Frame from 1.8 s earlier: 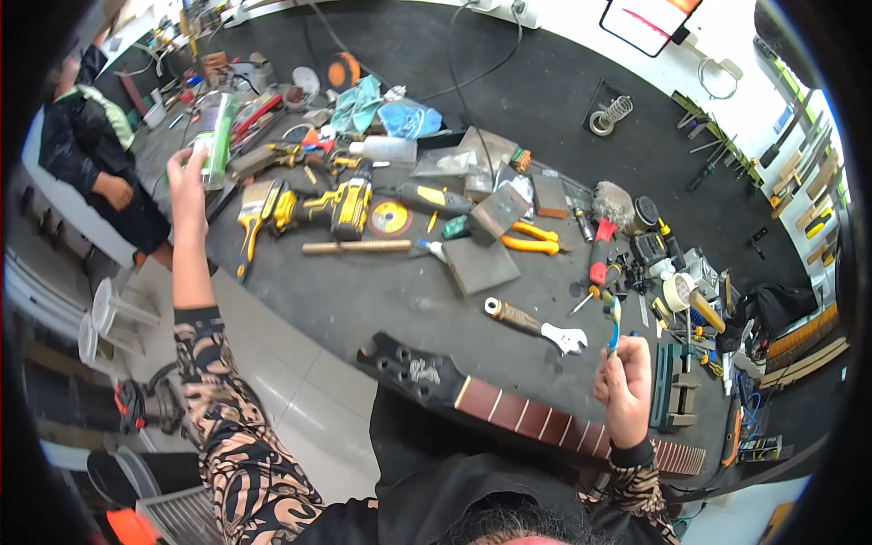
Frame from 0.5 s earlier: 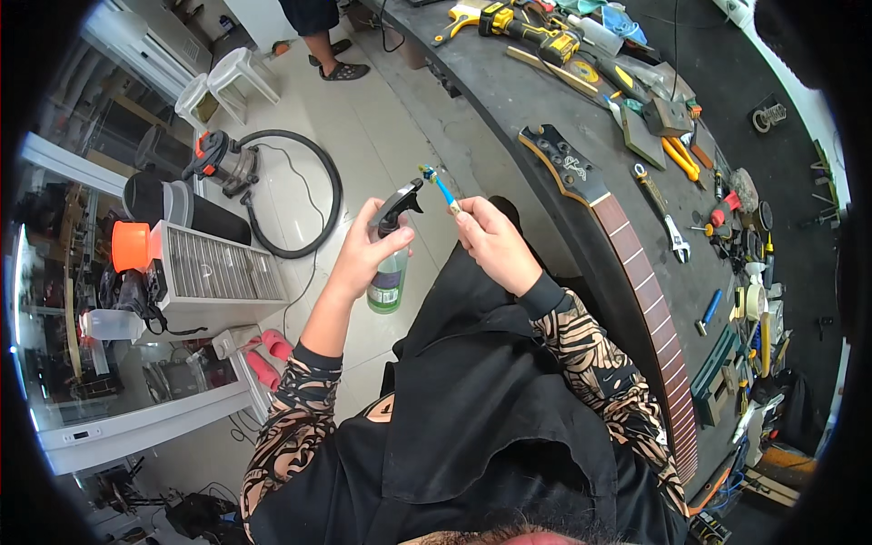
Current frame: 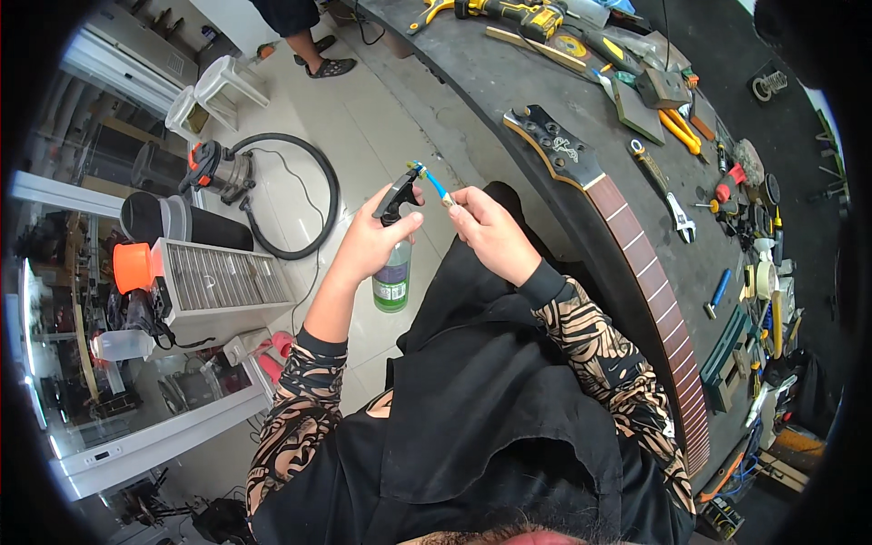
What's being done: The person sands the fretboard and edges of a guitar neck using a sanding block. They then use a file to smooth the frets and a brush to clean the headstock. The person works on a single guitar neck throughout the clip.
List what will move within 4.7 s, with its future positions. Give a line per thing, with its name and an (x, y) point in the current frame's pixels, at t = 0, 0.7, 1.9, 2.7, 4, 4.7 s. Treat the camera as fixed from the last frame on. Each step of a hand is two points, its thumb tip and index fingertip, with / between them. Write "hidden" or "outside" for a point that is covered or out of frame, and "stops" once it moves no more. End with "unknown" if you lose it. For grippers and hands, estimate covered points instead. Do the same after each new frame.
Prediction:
green spray bottle: (394, 252) (381, 246) outside outside outside (387, 77)
blue and white toothbrush: (443, 195) (451, 196) (538, 193) (534, 167) (574, 176) (513, 179)
left hand: (419, 217)/(419, 194) (417, 199)/(414, 192) (463, 46)/(450, 37) (512, 192)/(526, 175) (537, 218)/(544, 195) (414, 50)/(423, 34)
right hand: (450, 209)/(447, 210) (459, 207)/(453, 215) (538, 198)/(522, 201) (599, 247)/(629, 202) (563, 191)/(541, 185) (519, 190)/(494, 192)

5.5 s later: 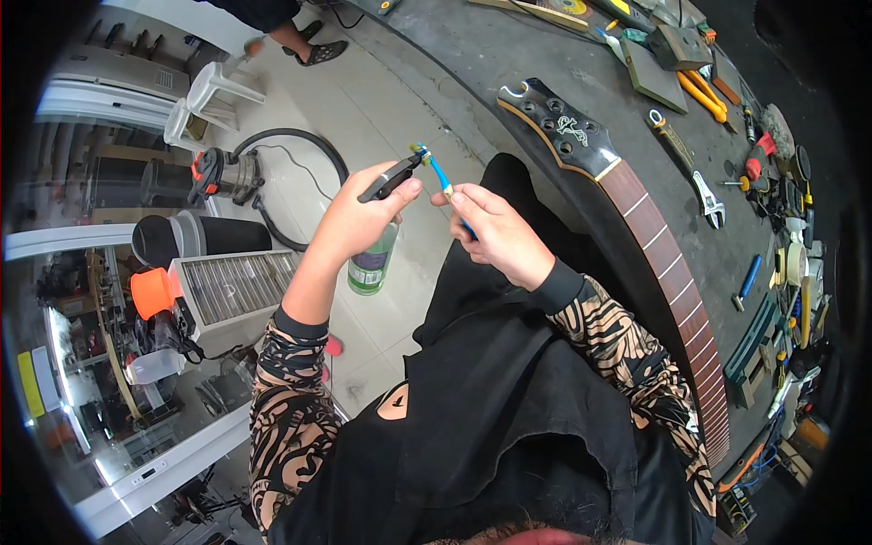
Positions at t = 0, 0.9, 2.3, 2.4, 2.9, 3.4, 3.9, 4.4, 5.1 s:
green spray bottle: (373, 240) (373, 232) outside outside (406, 10) outside outside stops
blue and white toothbrush: (447, 188) (454, 188) (467, 182) (474, 176) (461, 153) (469, 150) (471, 134) (483, 116) (551, 164)
left hand: (421, 183)/(412, 192) (423, 175)/(412, 188) outside outside outside outside (389, 35)/(377, 25) (472, 156)/(471, 110) (520, 172)/(530, 159)
right hand: (453, 193)/(433, 205) (462, 192)/(440, 207) (475, 197)/(472, 200) (485, 196)/(487, 189) (490, 177)/(478, 150) (487, 173)/(478, 154) (483, 158)/(481, 148) (480, 142)/(471, 131) (610, 235)/(645, 174)

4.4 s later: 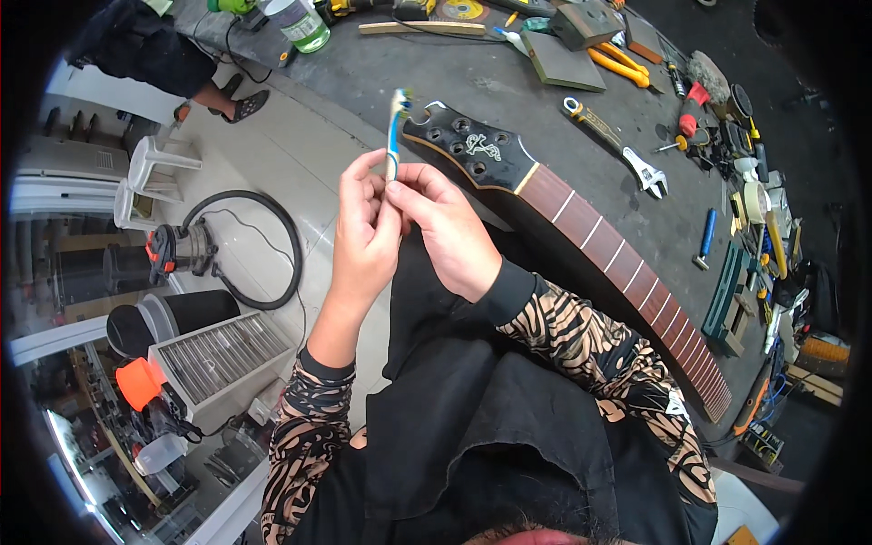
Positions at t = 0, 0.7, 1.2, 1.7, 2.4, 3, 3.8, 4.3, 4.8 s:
blue and white toothbrush: (392, 157) (469, 187) (422, 145) (411, 128) (384, 155) (422, 184) (435, 198) (465, 192) (473, 212)
left hand: (392, 199)/(380, 153) (440, 204)/(448, 189) (406, 182)/(408, 162) (399, 167)/(404, 145) (378, 188)/(378, 172) (422, 231)/(432, 203) (423, 239)/(431, 216) (450, 233)/(464, 210) (455, 241)/(472, 209)
right hand: (394, 186)/(385, 174) (546, 241)/(569, 171) stops

